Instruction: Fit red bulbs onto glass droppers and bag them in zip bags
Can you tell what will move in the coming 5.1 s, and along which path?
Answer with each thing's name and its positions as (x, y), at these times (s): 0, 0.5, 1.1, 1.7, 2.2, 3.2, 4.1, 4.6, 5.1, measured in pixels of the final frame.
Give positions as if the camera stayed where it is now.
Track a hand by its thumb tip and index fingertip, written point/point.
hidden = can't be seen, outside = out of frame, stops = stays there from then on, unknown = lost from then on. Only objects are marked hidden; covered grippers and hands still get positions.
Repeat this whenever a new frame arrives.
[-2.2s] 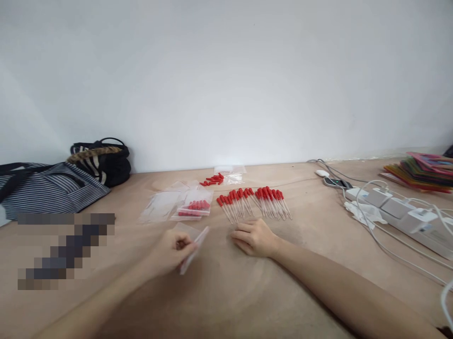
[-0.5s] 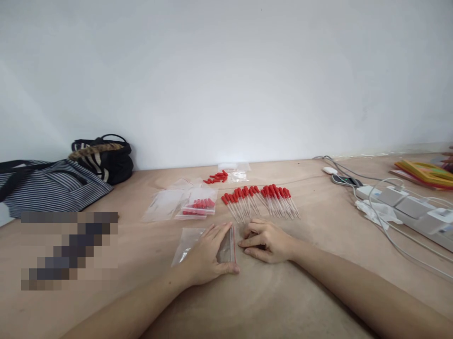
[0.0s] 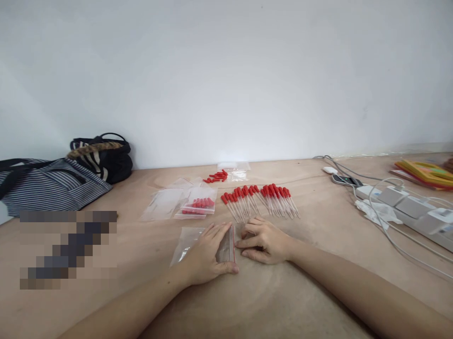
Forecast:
clear zip bag: (207, 246) (206, 245) (212, 243) (214, 241) (224, 248) (224, 247) (225, 247) (225, 248) (229, 250)
glass dropper with red bulb: hidden hidden hidden hidden (282, 198) (258, 222) (228, 253) (222, 252) (227, 253)
glass dropper with red bulb: hidden hidden hidden hidden hidden hidden hidden (288, 198) (282, 189)
left hand: (241, 273)/(234, 225) (241, 269)/(234, 224) (233, 272)/(228, 220) (233, 256)/(229, 223) (245, 269)/(242, 227) (245, 267)/(240, 227) (244, 269)/(244, 227) (231, 271)/(232, 232) (228, 270)/(228, 233)
right hand: (244, 258)/(235, 250) (239, 270)/(228, 254) (242, 274)/(221, 241) (247, 271)/(228, 243) (272, 194)/(278, 190) (259, 213)/(257, 210) (236, 249)/(245, 238) (279, 196)/(282, 193) (279, 192)/(282, 180)

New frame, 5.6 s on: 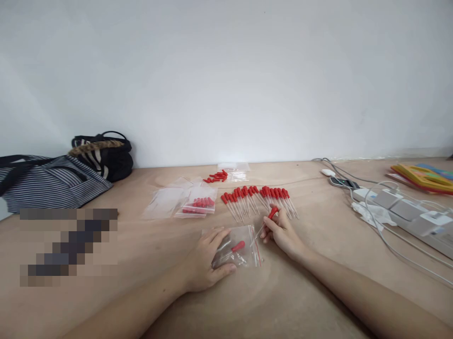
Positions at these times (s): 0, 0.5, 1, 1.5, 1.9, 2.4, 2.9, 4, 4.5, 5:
glass dropper with red bulb: (232, 251) (232, 251) (230, 248) (231, 248) (231, 249) (231, 248) (231, 248) (229, 247) (226, 246) (224, 242)
glass dropper with red bulb: (265, 224) (243, 251) (234, 253) (233, 253) (234, 252) (234, 253) (234, 252) (231, 251) (228, 250) (226, 246)
glass dropper with red bulb: hidden hidden hidden (292, 204) (292, 203) (297, 196) (268, 219) (238, 252) (230, 254) (228, 252)
left hand: (233, 268)/(233, 232) (232, 267)/(232, 233) (232, 267)/(233, 232) (230, 265)/(231, 232) (231, 266)/(231, 233) (230, 266)/(231, 233) (230, 266)/(231, 232) (232, 265)/(232, 233) (228, 261)/(230, 233) (225, 262)/(228, 235)
right hand: (263, 215)/(267, 207) (252, 251)/(252, 245) (242, 249)/(249, 246) (289, 202)/(293, 200) (287, 200)/(288, 203) (289, 196)/(291, 190) (268, 209)/(269, 213) (252, 253)/(245, 251) (242, 256)/(236, 246) (272, 205)/(274, 207)

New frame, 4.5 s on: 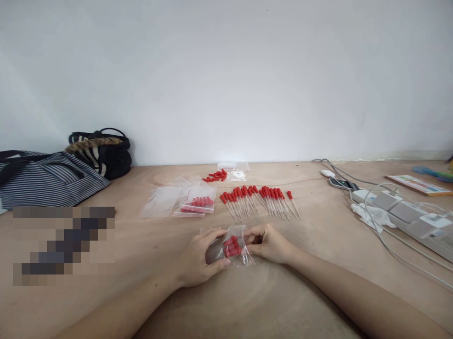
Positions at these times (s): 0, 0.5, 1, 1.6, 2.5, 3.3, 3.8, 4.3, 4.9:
glass dropper with red bulb: (224, 246) (222, 241) (225, 241) (225, 240) (224, 241) (222, 237) stops
glass dropper with red bulb: (226, 250) (224, 246) (227, 245) (227, 246) (226, 246) (224, 242) stops
glass dropper with red bulb: (229, 254) (226, 252) (229, 251) (229, 251) (229, 252) (226, 246) stops
glass dropper with red bulb: (294, 203) (294, 203) (296, 199) (269, 223) (245, 253) (230, 250) stops
glass dropper with red bulb: hidden hidden hidden (285, 202) (285, 202) (285, 202) (283, 199) (284, 192) (260, 227)
right hand: (240, 256)/(234, 246) (272, 205)/(273, 207) (295, 199)/(297, 190) (265, 215)/(270, 206) (253, 257)/(253, 254) (244, 250)/(245, 246) (278, 194)/(282, 191) (278, 190)/(279, 187) (259, 219)/(267, 211)

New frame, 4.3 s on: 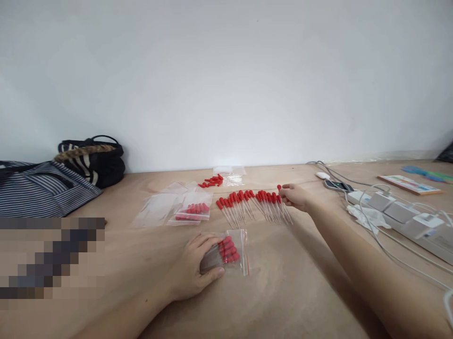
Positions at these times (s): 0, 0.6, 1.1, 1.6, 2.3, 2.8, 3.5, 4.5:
clear zip bag: (222, 253) (223, 253) (223, 253) (221, 253) (217, 253) (216, 253) (214, 252) (221, 230)
glass dropper with red bulb: (281, 197) (257, 234) (254, 245) (235, 262) (221, 269) (217, 265) hidden hidden
left hand: (219, 268)/(225, 241) (221, 269)/(225, 241) (220, 272)/(224, 241) (222, 273)/(225, 242) (222, 272)/(225, 239) (222, 274)/(224, 235) (217, 269)/(228, 276) (211, 250)/(216, 248)
right hand: (275, 195)/(275, 191) (256, 226)/(264, 216) (259, 246)/(266, 241) (247, 262)/(237, 266) (233, 271)/(233, 267) (229, 260)/(234, 260) (245, 243)/(239, 246) (238, 239)/(239, 241)

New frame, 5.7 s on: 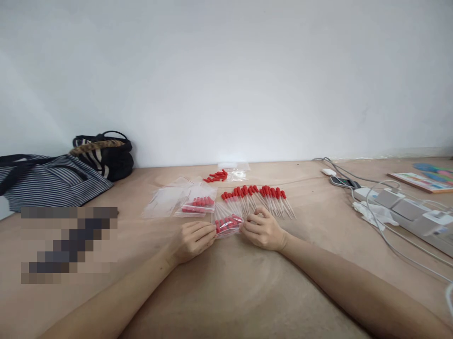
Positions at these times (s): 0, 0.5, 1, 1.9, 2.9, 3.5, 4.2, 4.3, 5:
clear zip bag: (227, 218) (227, 217) (226, 217) (226, 217) (221, 220) (182, 193) (177, 196) stops
clear zip bag: hidden hidden hidden hidden (159, 203) hidden hidden hidden (220, 241)
left hand: (216, 237)/(218, 237) (215, 233)/(219, 235) (215, 233)/(219, 236) (215, 232)/(220, 235) (205, 229)/(212, 228) (171, 197)/(171, 198) unknown
right hand: (242, 228)/(243, 231) (237, 228)/(238, 230) (230, 230)/(228, 231) (226, 231)/(226, 233) (240, 226)/(244, 223) (260, 225)/(255, 226) (257, 225)/(252, 228) (256, 226)/(252, 228) (249, 239)/(245, 238)

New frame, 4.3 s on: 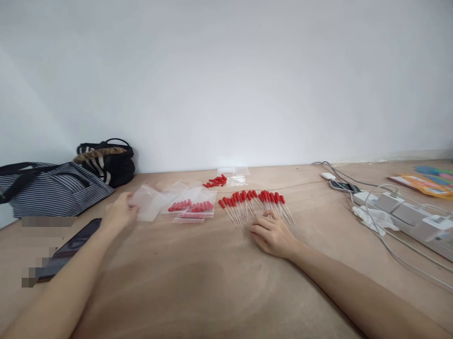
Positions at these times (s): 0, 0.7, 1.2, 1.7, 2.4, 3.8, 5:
pair of glass droppers with red bulbs: hidden (285, 206) (285, 206) (285, 206) (286, 205) (288, 203) (231, 250)
right hand: (255, 231)/(251, 234) (248, 245)/(244, 243) (243, 261)/(235, 257) (245, 270)/(226, 250) (284, 205)/(289, 198) (284, 204)/(284, 202) (240, 252)/(240, 241)

